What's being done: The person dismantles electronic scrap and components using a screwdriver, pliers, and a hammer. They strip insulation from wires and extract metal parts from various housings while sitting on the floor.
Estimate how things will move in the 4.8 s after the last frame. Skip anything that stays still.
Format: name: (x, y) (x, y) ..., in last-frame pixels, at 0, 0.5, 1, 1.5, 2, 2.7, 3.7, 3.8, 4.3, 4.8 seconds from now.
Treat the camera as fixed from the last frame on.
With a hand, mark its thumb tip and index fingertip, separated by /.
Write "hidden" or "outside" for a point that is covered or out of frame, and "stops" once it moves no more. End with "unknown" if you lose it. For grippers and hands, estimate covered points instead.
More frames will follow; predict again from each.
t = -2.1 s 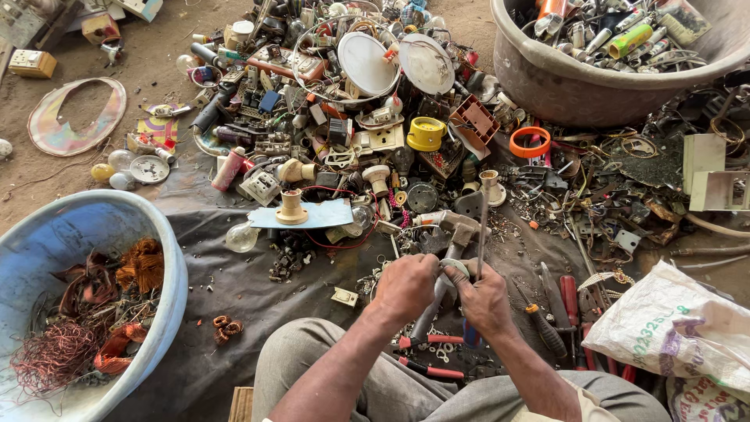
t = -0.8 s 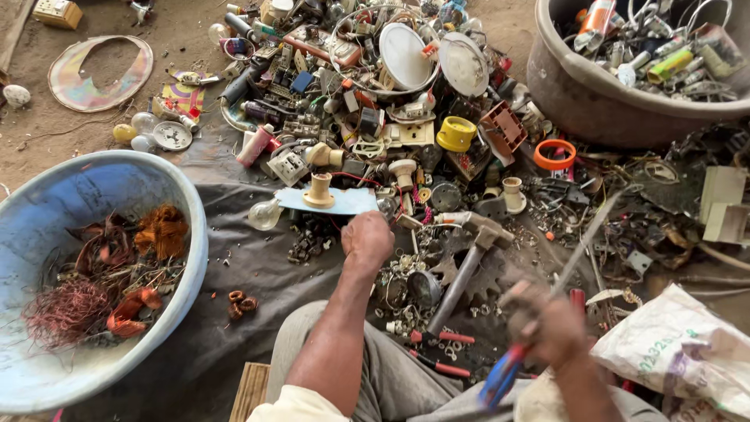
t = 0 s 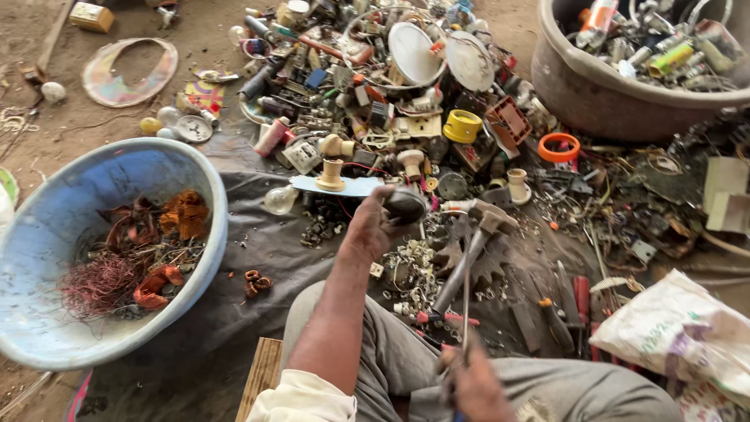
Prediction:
long screwdriver with blue and red handle: (465, 340) (446, 285) stops
round black and metal component: (404, 207) (387, 180) (393, 178) (396, 177) (394, 173) (394, 171) (398, 177) (396, 174) (385, 165) (382, 172)
left hand: (393, 188)/(405, 195) (370, 169)/(392, 166) (381, 165)/(386, 165) (386, 170)/(389, 165) (376, 170)/(386, 160) (378, 173)/(387, 163) (387, 178)/(393, 166) (381, 171)/(385, 163) (365, 154)/(377, 151) (370, 163)/(375, 161)
right hand: (445, 351)/(448, 326) (446, 287)/(431, 285) (444, 291)/(428, 288) (443, 288)/(428, 286) (454, 285)/(427, 279) (452, 281)/(426, 277) (439, 287)/(442, 268) (441, 289)/(443, 272) (450, 283)/(435, 281) (451, 302)/(437, 301)

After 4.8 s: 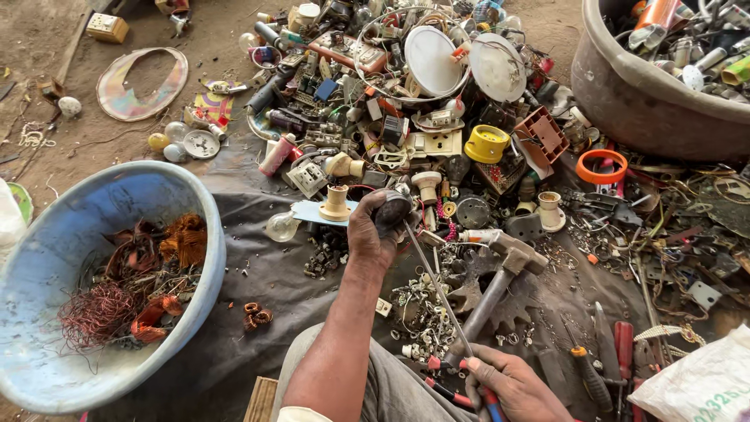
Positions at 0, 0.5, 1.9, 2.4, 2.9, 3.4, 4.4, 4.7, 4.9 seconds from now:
long screwdriver with blue and red handle: (459, 333) (455, 333) (455, 333) (458, 332) (460, 330) (420, 336) (437, 306) (443, 303) (448, 295)
round black and metal component: (390, 211) (389, 210) (398, 208) (403, 212) (406, 215) (362, 209) (345, 199) (347, 199) (353, 197)
left hand: (380, 195)/(386, 190) (376, 192)/(384, 187) (381, 207)/(393, 188) (396, 211)/(403, 196) (408, 213)/(410, 197) (352, 197)/(354, 190) (325, 184)/(333, 171) (330, 186)/(336, 173) (341, 184)/(342, 172)
right hand: (470, 359)/(454, 353) (463, 353)/(448, 349) (472, 352)/(444, 346) (464, 355)/(449, 342) (468, 355)/(466, 321) (449, 374)/(440, 350) (473, 357)/(465, 337) (479, 359)/(473, 333) (478, 355)/(489, 312)

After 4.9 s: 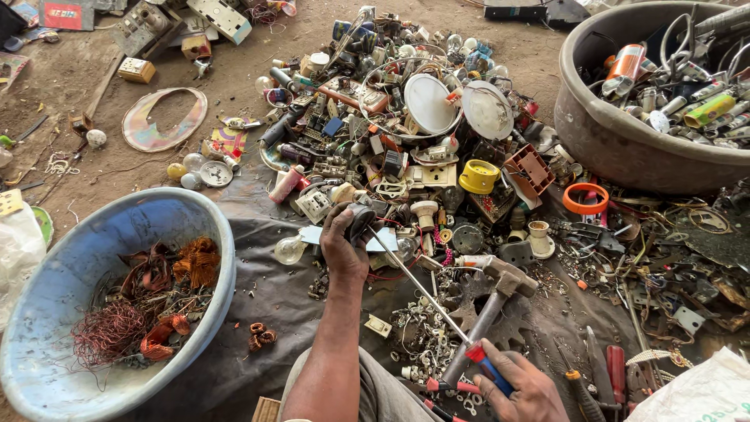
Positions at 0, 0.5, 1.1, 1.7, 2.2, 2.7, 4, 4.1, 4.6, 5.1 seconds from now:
long screwdriver with blue and red handle: (446, 319) (447, 330) (445, 332) (452, 324) (460, 318) (463, 330) (483, 363) (487, 361) (481, 358) (489, 341)
round black and metal component: (359, 223) (366, 229) (369, 231) (370, 232) (371, 236) (378, 242) (395, 278) (394, 277) (398, 271) (395, 260)
left hand: (348, 211)/(349, 200) (355, 219)/(360, 207) (360, 223)/(364, 211) (362, 222)/(361, 212) (364, 225)/(363, 216) (372, 231)/(370, 222) (388, 266)/(389, 256) (389, 266)/(390, 256) (388, 260)/(390, 249) (381, 244)/(391, 239)
right hand: (476, 379)/(486, 336) (483, 376)/(473, 364) (468, 387)/(478, 347) (480, 374)/(495, 355) (485, 365)/(514, 351) (479, 363)/(502, 345) (478, 369)/(482, 370) (478, 371)/(491, 372) (475, 360)/(487, 361) (491, 348)/(493, 336)

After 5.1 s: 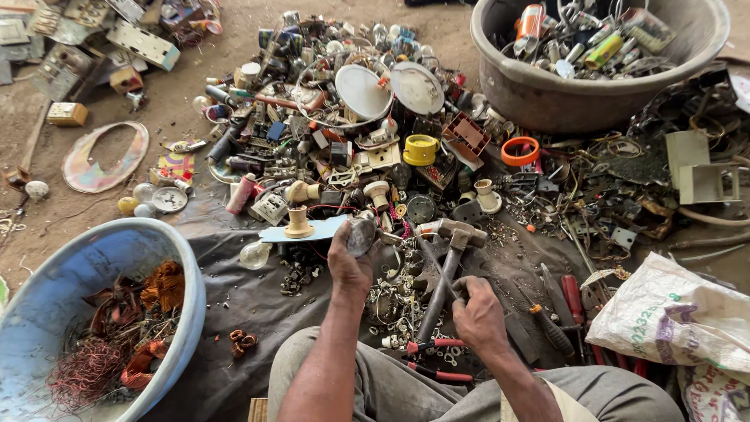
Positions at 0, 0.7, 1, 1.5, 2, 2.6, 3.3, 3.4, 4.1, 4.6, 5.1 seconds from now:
red and black handled pliers: (428, 358) (428, 358) (428, 358) (428, 358) (428, 358) (428, 358) (435, 360) (434, 365) (421, 354) (411, 346) (410, 349)
round black and metal component: (360, 237) (419, 257) (428, 263) (431, 269) (429, 264) (405, 256) (354, 247) (349, 250) (381, 254) (390, 266) (397, 274)
left hand: (344, 224)/(354, 219) (395, 233)/(428, 242) (437, 271)/(435, 250) (434, 292)/(441, 246) (416, 237)/(424, 256) (405, 240)/(402, 238) (346, 234)/(344, 231) (341, 235)/(338, 229) (388, 236)/(392, 235) (404, 251)/(409, 247) (418, 264)/(418, 260)
right hand: (457, 299)/(458, 288) (445, 273)/(448, 256) (452, 280)/(452, 262) (453, 274)/(456, 254) (455, 264)/(448, 274) (438, 282)/(428, 282) (445, 360)/(454, 361) (449, 379)/(460, 369) (448, 391)/(411, 356) (444, 383)/(412, 366) (446, 388)/(401, 360)

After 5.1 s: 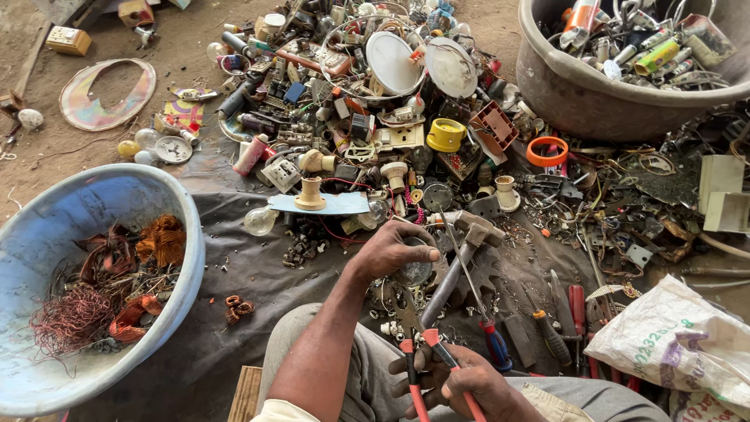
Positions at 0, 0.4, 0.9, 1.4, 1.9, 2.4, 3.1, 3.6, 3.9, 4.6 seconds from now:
red and black handled pliers: (420, 343) (427, 340) (431, 343) (427, 332) (435, 328) (448, 352) stops
round black and metal component: (412, 265) (413, 262) (418, 266) (412, 267) (394, 231) (433, 259) stops
left hand: (436, 257)/(434, 252) (431, 247)/(435, 242) (432, 253)/(438, 246) (433, 251)/(411, 246) (389, 202)/(398, 209) (427, 233)/(433, 242) stops
right hand: (454, 387)/(407, 352) (467, 383)/(428, 357) (463, 391)/(437, 367) (445, 372)/(429, 338) (442, 361)/(437, 325) (441, 290)/(436, 291) (447, 282)/(438, 287) (448, 283)/(440, 284) (444, 286)/(437, 286) (448, 290)/(443, 283)

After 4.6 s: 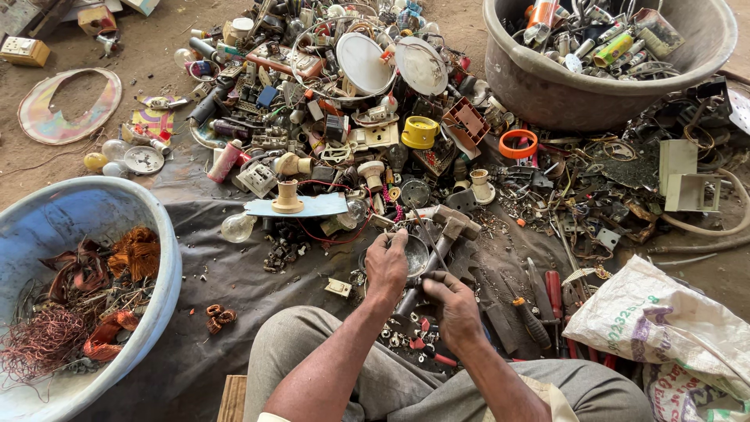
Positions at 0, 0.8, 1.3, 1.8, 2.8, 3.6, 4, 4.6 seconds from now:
red and black handled pliers: (427, 345) (427, 345) (427, 345) (427, 345) (427, 345) (427, 345) (427, 345) (413, 339)
round black and metal component: (409, 254) (409, 255) (408, 253) (408, 253) (412, 255) (417, 256) (408, 250) (372, 229)
left hand: (402, 230)/(405, 241) (402, 230)/(405, 241) (399, 230)/(403, 239) (400, 228)/(404, 238) (419, 237)/(420, 236) (418, 238)/(422, 240) (414, 238)/(414, 231) (367, 213)/(369, 201)
right hand: (427, 284)/(422, 278) (428, 279)/(423, 279) (431, 288)/(429, 273) (422, 282)/(416, 277) (444, 267)/(443, 252) (447, 266)/(439, 258) (436, 284)/(437, 278) (430, 357)/(443, 353)

